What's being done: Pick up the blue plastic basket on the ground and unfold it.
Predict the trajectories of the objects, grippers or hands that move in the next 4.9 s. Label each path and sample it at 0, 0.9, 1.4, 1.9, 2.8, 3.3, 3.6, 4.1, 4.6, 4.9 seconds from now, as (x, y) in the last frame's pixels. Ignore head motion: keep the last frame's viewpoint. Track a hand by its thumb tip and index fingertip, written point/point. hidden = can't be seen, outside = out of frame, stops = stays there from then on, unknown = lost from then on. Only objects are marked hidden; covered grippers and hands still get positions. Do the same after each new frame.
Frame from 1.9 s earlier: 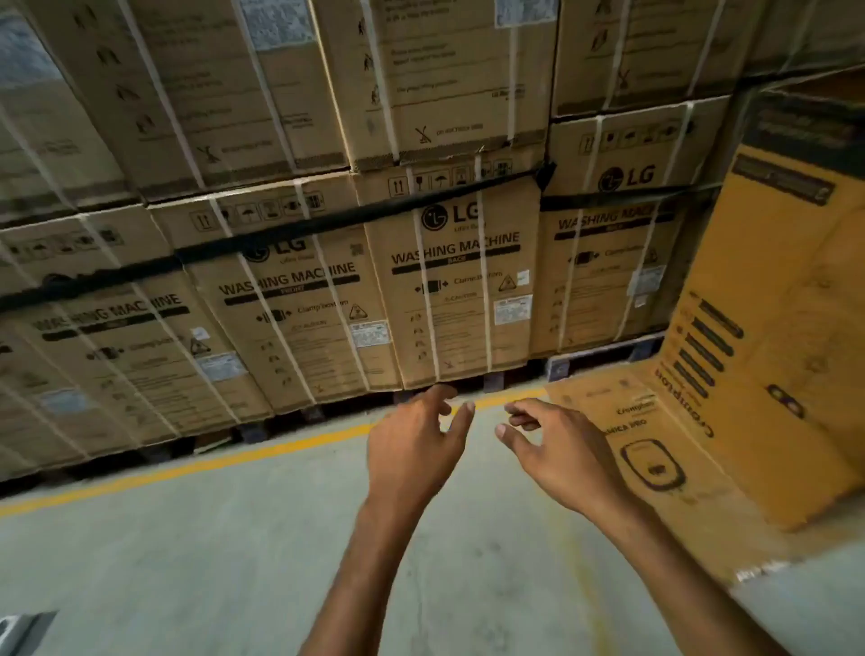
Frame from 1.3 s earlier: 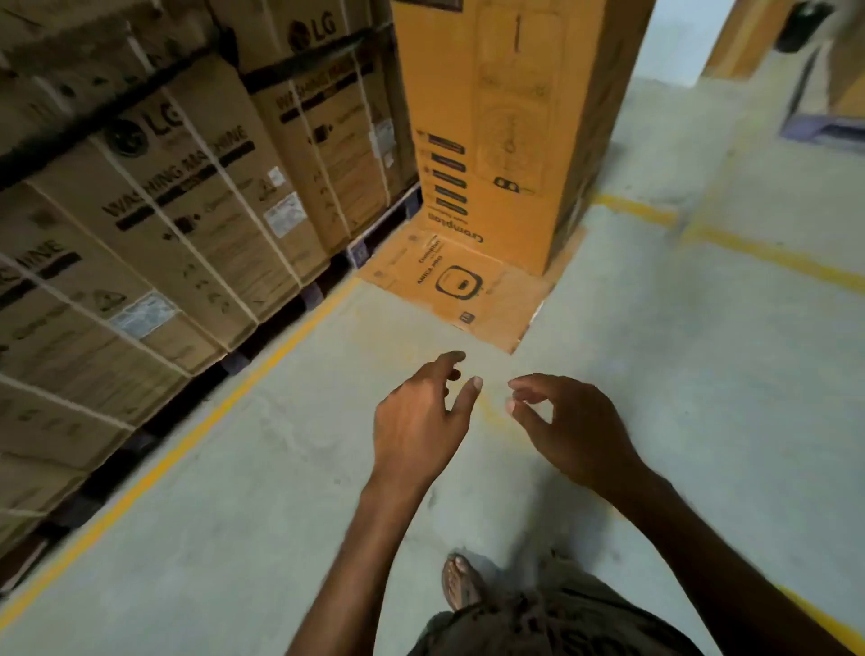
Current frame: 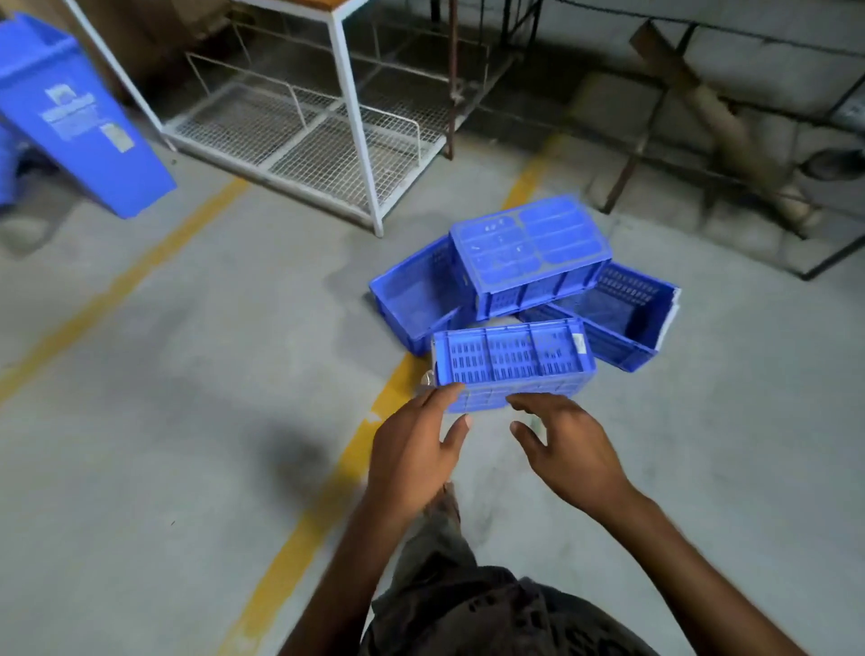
shallow blue plastic basket: (511, 363) (511, 363) (521, 370) (504, 340) (346, 510) outside outside hidden hidden hidden
left hand: (468, 408)/(462, 379) (474, 332)/(459, 319) (475, 367)/(463, 354) (468, 311)/(462, 295) (359, 562)/(314, 496) outside unknown
right hand: (518, 419)/(512, 394) (510, 330)/(502, 315) (492, 365)/(492, 350) (515, 317)/(512, 306) (381, 485)/(358, 449) outside unknown

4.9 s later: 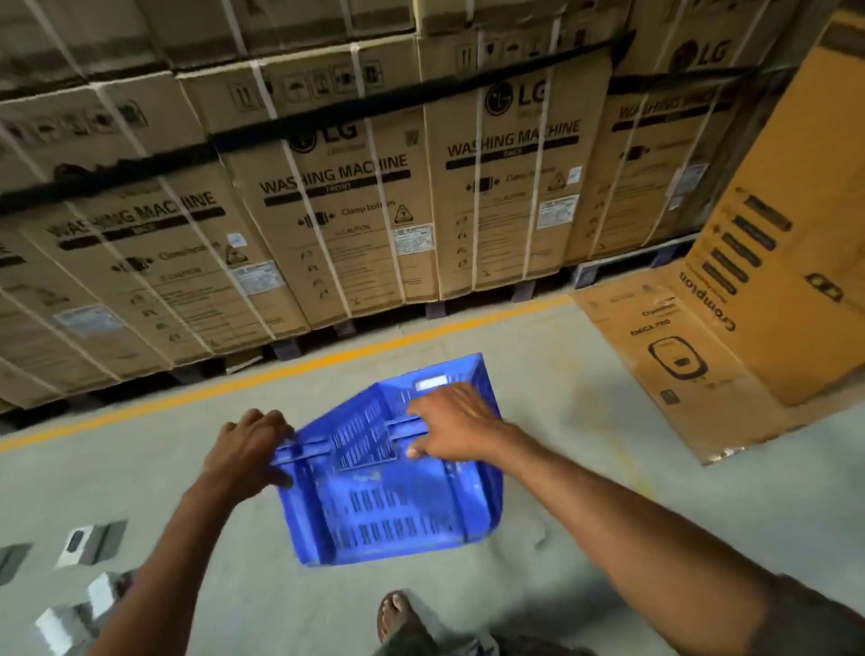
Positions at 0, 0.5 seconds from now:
shallow blue plastic basket: (392, 463) (357, 379)
left hand: (298, 491)/(296, 442) (313, 381)/(303, 347)
right hand: (418, 454)/(438, 432) (362, 348)/(376, 337)

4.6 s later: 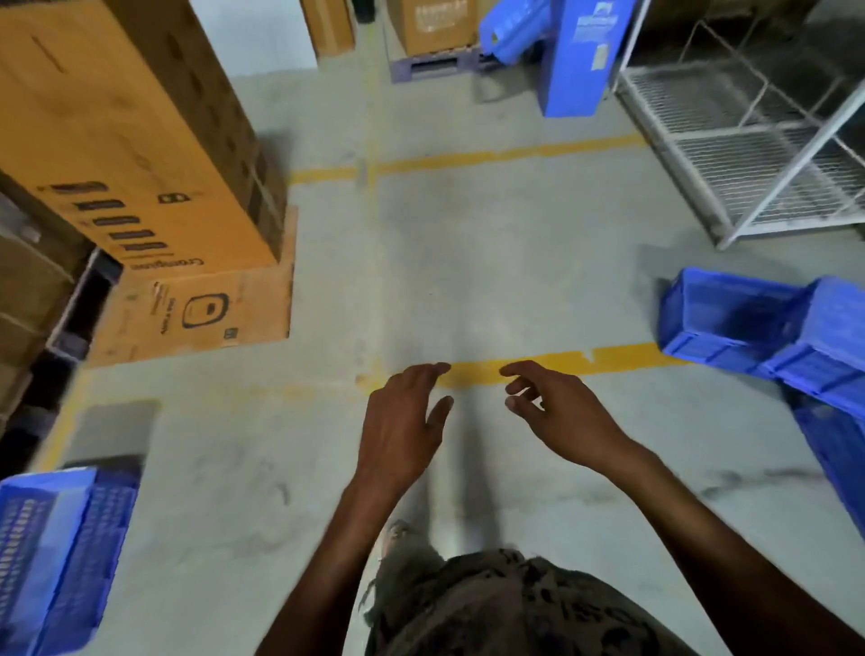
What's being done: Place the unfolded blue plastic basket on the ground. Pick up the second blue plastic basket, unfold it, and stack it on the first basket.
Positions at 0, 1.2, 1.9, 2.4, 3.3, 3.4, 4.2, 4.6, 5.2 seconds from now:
deep blue plastic basket: (824, 345) (824, 345) outside outside (772, 285) (728, 282) (487, 321) (333, 372) (213, 511)
left hand: (447, 399)/(446, 366) outside (832, 318)/(804, 328) outside (851, 128)/(825, 159) (788, 130)/(765, 158) (453, 238)/(426, 228) (271, 325)/(226, 346) (196, 459)/(120, 478)
right hand: (509, 397)/(500, 374) outside (849, 350)/(841, 356) outside outside outside (478, 246)/(457, 232) (391, 268)/(379, 249) (170, 426)/(131, 417)

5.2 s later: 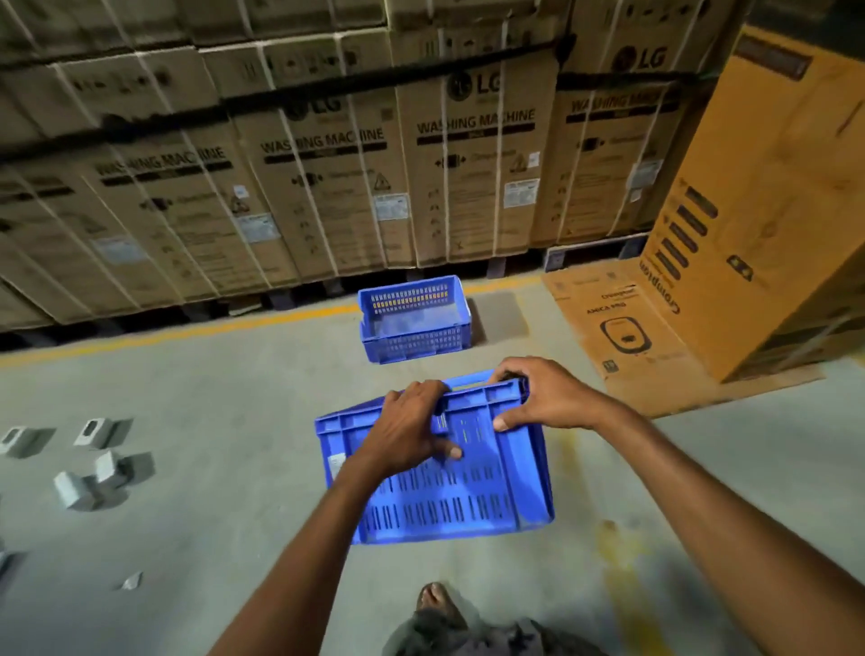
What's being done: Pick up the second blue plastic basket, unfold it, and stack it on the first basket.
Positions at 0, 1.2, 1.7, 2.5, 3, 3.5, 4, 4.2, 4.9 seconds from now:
deep blue plastic basket: (435, 463) (369, 255) (349, 257) (395, 289) (395, 293) (384, 294) stops
left hand: (469, 459)/(447, 399) (330, 249)/(328, 241) (314, 251)/(316, 247) (358, 308)/(356, 306) (359, 314)/(358, 309) (347, 321)/(350, 318) (357, 330)/(357, 321) stops
right hand: (493, 430)/(494, 392) (368, 258)/(370, 244) (359, 267)/(358, 262) (393, 310)/(386, 305) (381, 316)/(381, 305) (345, 309)/(359, 310) stops

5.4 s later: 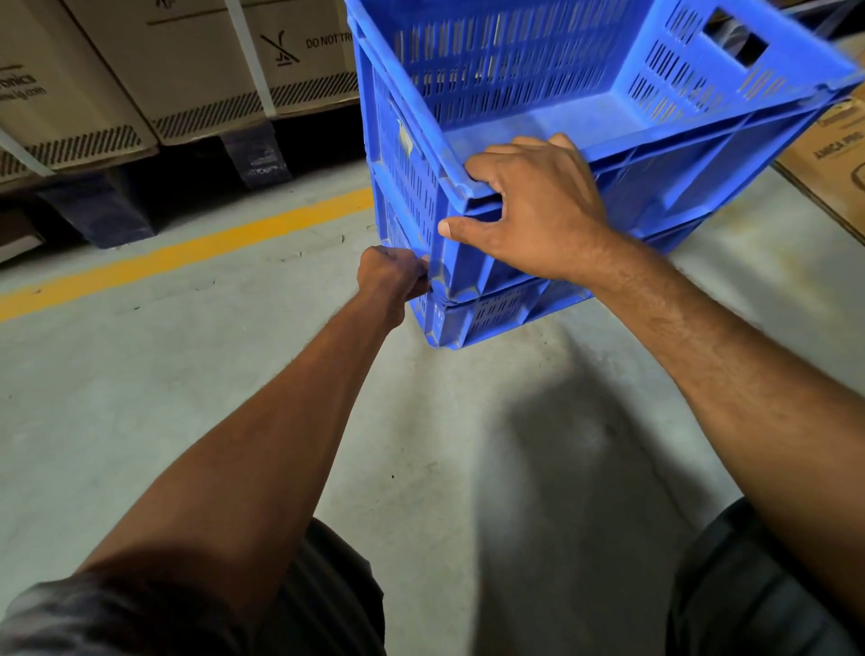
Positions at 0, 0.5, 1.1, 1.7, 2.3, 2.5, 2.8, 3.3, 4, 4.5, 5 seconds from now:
deep blue plastic basket: (568, 124) (566, 129) (549, 143) stops
left hand: (425, 269)/(416, 263) (417, 288)/(424, 259) (414, 303)/(424, 283) (411, 297)/(420, 282) (421, 287)/(423, 266) (448, 309)/(444, 297) (522, 307)/(522, 279) (467, 313)/(495, 280) (479, 306)/(501, 277) (439, 293)/(440, 288) (432, 294)/(438, 282)
right hand: (440, 224)/(483, 198) (455, 244)/(489, 162) (484, 305)/(497, 297) (484, 305)/(496, 300) (533, 281)/(540, 276) (593, 270)/(595, 273) (570, 262)/(566, 286) (570, 262)/(558, 270) (569, 251)/(554, 267) (515, 269)/(508, 290) (508, 282)/(507, 293)

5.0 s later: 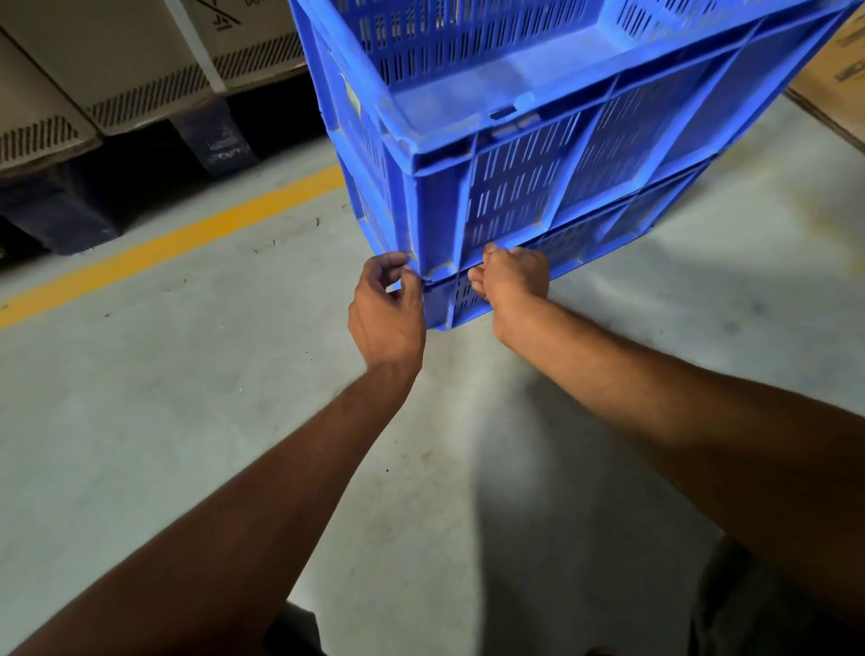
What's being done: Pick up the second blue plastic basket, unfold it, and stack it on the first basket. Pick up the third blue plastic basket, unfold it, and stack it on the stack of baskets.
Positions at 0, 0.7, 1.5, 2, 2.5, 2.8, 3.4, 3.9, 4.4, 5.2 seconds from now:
left hand: (404, 275)/(409, 261) (524, 95)/(512, 43) unknown
right hand: (491, 254)/(490, 266) outside unknown

